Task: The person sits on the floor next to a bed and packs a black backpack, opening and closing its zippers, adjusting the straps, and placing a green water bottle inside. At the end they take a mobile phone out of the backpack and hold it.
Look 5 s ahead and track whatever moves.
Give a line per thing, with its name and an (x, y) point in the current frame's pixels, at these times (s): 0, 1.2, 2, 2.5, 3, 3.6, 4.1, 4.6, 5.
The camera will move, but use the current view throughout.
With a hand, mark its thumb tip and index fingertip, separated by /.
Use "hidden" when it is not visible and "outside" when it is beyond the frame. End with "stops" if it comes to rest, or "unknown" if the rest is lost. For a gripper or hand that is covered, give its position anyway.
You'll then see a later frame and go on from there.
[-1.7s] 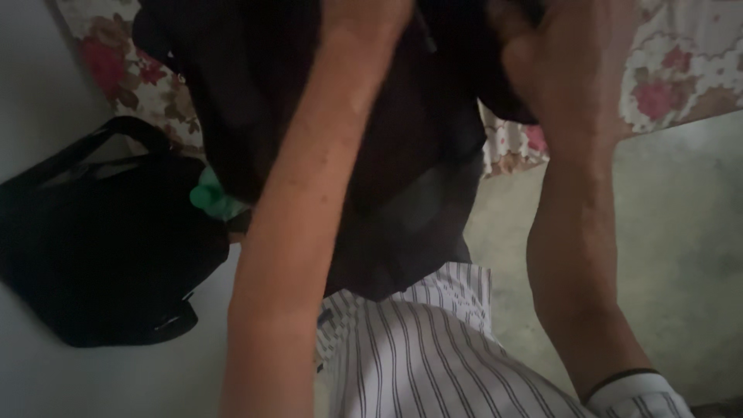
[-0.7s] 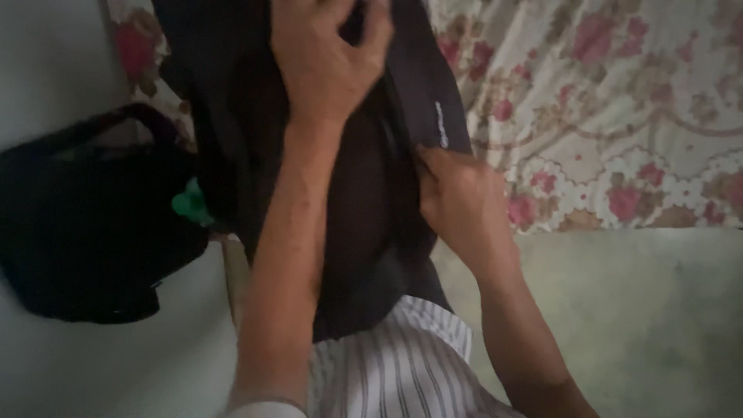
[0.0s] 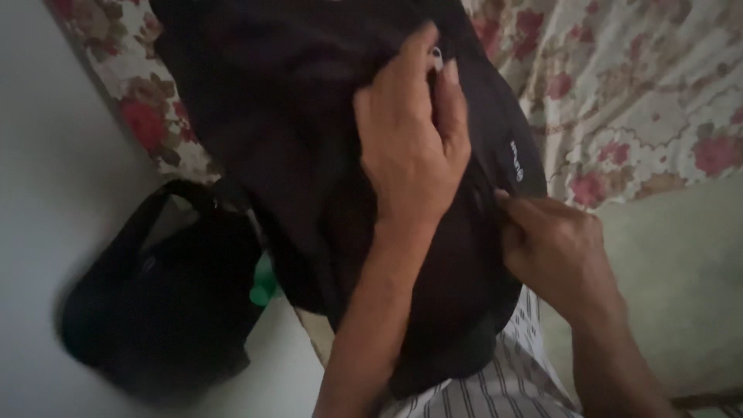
black backpack: (360, 163) (368, 195) (367, 209) (377, 204) (374, 208) (383, 206) (391, 198) (389, 194) (390, 191)
left hand: (450, 67)/(433, 38) (445, 93)/(440, 59) (447, 91)/(425, 86) (482, 173)/(453, 180) (467, 143)/(437, 160) (456, 61)/(438, 85) (499, 243)/(514, 224) (496, 240)/(514, 227) (515, 271)/(516, 255)
right hand: (512, 218)/(498, 197) (478, 203)/(484, 154) (464, 188)/(481, 135) (469, 164)/(461, 150) (478, 181)/(472, 177) (507, 232)/(500, 224) (527, 252)/(526, 238) (533, 262)/(534, 259) (545, 293)/(545, 285)

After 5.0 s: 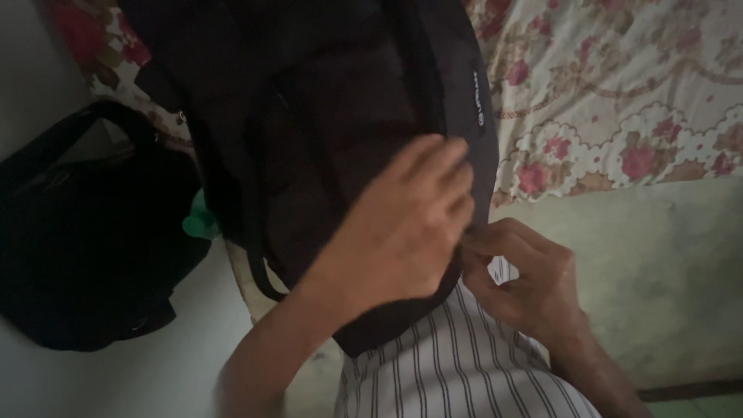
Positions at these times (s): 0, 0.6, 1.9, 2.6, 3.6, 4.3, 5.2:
black backpack: (325, 128) (335, 129) (322, 109) (312, 110) (312, 162) (285, 157) (367, 128)
left hand: (442, 225)/(446, 209) (453, 236)/(447, 233) (464, 237)/(455, 252) (481, 229)/(481, 220) (268, 212)/(219, 201) (262, 218)/(220, 200) (368, 210)/(352, 166)
right hand: (472, 256)/(472, 247) (475, 267)/(472, 259) (491, 185)/(489, 179) (483, 139)/(483, 123) (356, 201)/(401, 96) (388, 159)/(356, 97) (453, 167)/(487, 116)

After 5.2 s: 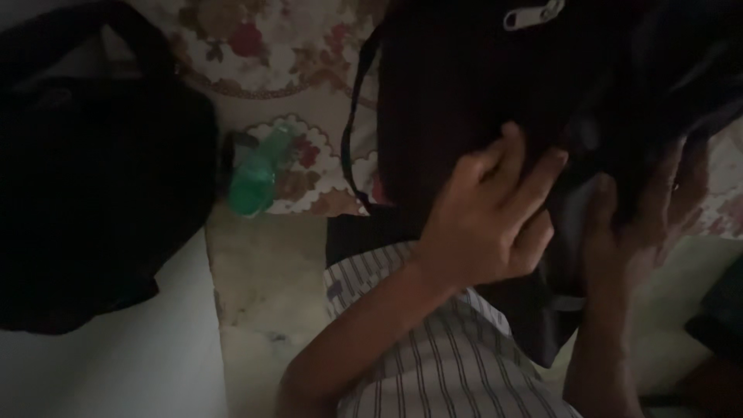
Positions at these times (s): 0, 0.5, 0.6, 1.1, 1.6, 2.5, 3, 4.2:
black backpack: (540, 116) (548, 130) (546, 144) (562, 204) (558, 211) (600, 163) (571, 204) (549, 194)
left hand: (543, 205)/(553, 153) (519, 197)/(422, 103) (518, 162)/(428, 73) (523, 276)/(484, 188) (496, 284)/(492, 226) (588, 222)/(612, 162) (575, 176)/(600, 134) (511, 306)/(491, 339)
right hand: (602, 181)/(675, 139) (588, 173)/(645, 129) (584, 177)/(638, 130) (570, 285)/(595, 251) (670, 259)/outside (650, 111)/(730, 46) unknown

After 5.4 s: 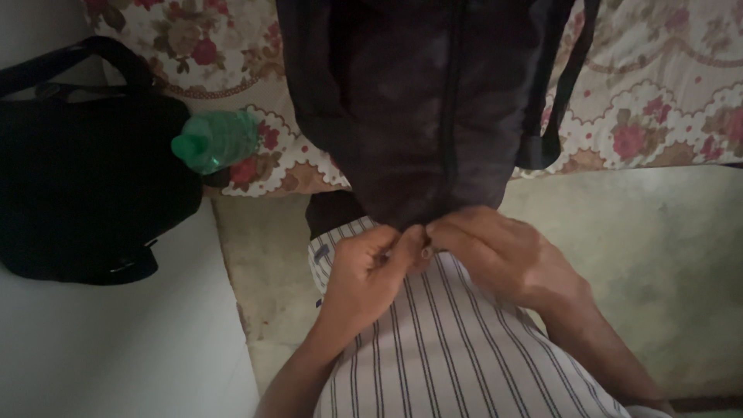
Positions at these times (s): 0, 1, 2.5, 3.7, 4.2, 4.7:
black backpack: (418, 81) (417, 96) (402, 129) (380, 135) (384, 132) (351, 133)
green water bottle: (217, 139) (217, 139) (217, 139) (217, 139) (217, 139) (216, 170)
left hand: (419, 234)/(417, 261) (427, 260)/(419, 276) (383, 224)/(369, 183) (358, 235)/(324, 182) (245, 171)/(173, 161) (209, 185)/(176, 176)
right hand: (447, 251)/(438, 229) (449, 225)/(451, 216) (469, 213)/(444, 199) (408, 196)/(407, 194) (436, 218)/(431, 214) (431, 170)/(432, 154)

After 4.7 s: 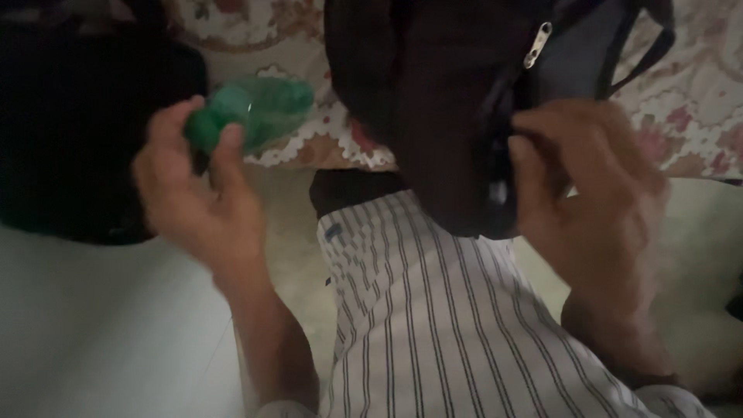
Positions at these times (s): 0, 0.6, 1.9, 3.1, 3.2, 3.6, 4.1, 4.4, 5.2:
black backpack: (470, 81) (617, 130) (485, 97) (473, 90) (485, 88) (506, 93) (500, 89) (490, 85) (502, 56)
green water bottle: (247, 114) (572, 177) (510, 174) (458, 173) (474, 175) (502, 192) (502, 192) (502, 192) hidden
left hand: (236, 131)/(201, 114) (526, 292)/(507, 218) (456, 219)/(453, 216) (440, 202)/(459, 193) (438, 200)/(465, 185) (476, 206)/(489, 139) (554, 59)/(497, 55) (545, 39)/(511, 61) (471, 75)/outside
right hand: (511, 143)/(517, 125) (489, 257)/(552, 115) (480, 203)/(512, 133) (477, 191)/(467, 152) (488, 189)/(482, 147) (540, 95)/(566, 54) (544, 112)/(560, 109) (515, 161)/(523, 156) (515, 166)/(540, 108)

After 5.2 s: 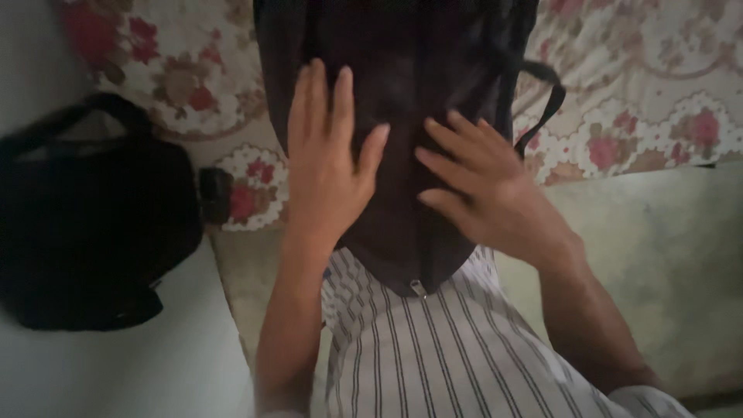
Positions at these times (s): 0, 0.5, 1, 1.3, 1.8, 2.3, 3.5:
black backpack: (395, 104) (394, 89) (386, 84) (360, 91) (390, 81) (414, 67) (379, 95)
small black mobile phone: (215, 195) (215, 195) (215, 195) (215, 195) (215, 195) (215, 195) (205, 183)
left hand: (377, 123)/(334, 69) (263, 123)/(285, 106) (289, 177)/(219, 162) (396, 230)/(386, 187) (345, 215)/(294, 158) (335, 195)/(303, 156) (226, 185)/(199, 187)
right hand: (435, 190)/(442, 138) (487, 109)/(503, 90) (375, 208)/(384, 125) (407, 162)/(398, 97) (355, 142)/(347, 80) (362, 142)/(364, 95) (318, 122)/(316, 92)

